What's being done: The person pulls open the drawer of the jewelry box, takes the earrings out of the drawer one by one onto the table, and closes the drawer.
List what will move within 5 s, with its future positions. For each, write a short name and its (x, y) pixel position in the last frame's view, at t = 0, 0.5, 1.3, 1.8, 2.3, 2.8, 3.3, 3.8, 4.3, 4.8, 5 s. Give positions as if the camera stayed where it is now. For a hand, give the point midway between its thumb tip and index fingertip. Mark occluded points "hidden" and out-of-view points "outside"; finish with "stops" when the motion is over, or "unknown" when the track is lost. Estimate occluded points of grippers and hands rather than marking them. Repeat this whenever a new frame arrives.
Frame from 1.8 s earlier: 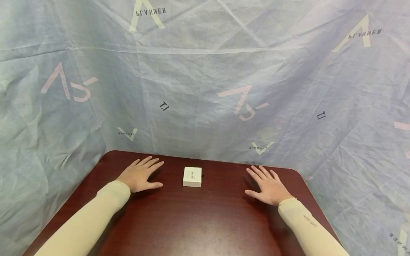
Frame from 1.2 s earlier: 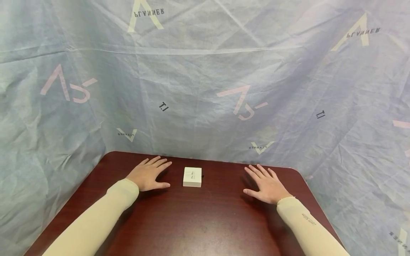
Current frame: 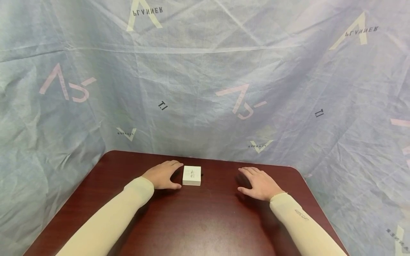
right hand: (239, 179) (239, 180) (237, 180) (235, 179) (225, 180) (216, 178) (211, 175) (205, 176) stops

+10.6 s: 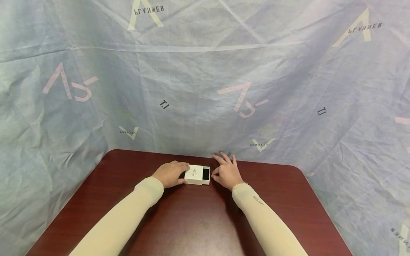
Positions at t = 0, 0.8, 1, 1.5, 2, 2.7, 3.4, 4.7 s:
white jewelry box drawer with black lining: (206, 174) (207, 174) (207, 175) (207, 175) (210, 176) (213, 175) stops
small stud earring: hidden hidden hidden (204, 172) (207, 171) (211, 172) (214, 172) (214, 173)
small stud earring: hidden hidden hidden (203, 177) (207, 178) (211, 178) stops
right hand: (213, 178) (215, 178) (215, 178) (216, 178) (220, 178) (225, 178) (228, 178) (229, 175)

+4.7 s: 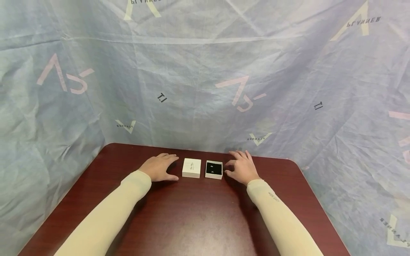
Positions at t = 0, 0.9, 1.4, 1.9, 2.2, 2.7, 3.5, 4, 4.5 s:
left hand: (178, 168) (172, 168) stops
right hand: (227, 169) (216, 166) (213, 167) (213, 168) (213, 168) (213, 168) (213, 166) (214, 165) (216, 165)

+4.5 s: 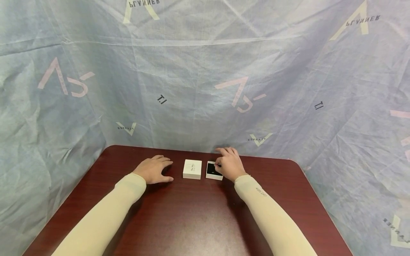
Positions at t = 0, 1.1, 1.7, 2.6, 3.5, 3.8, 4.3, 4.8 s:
small stud earring: (216, 165) (208, 178) (207, 183) (206, 187) stops
right hand: (216, 166) (211, 177) (209, 182) (209, 186) (209, 188) (210, 188) (213, 181) (216, 175)

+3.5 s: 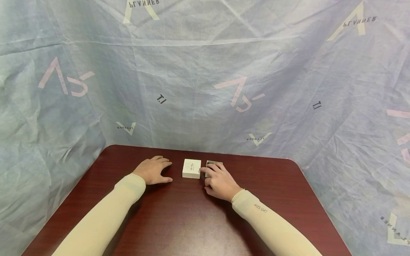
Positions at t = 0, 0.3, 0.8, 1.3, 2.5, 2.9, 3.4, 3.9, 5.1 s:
right hand: (208, 187) (209, 187) (212, 180) (215, 175) stops

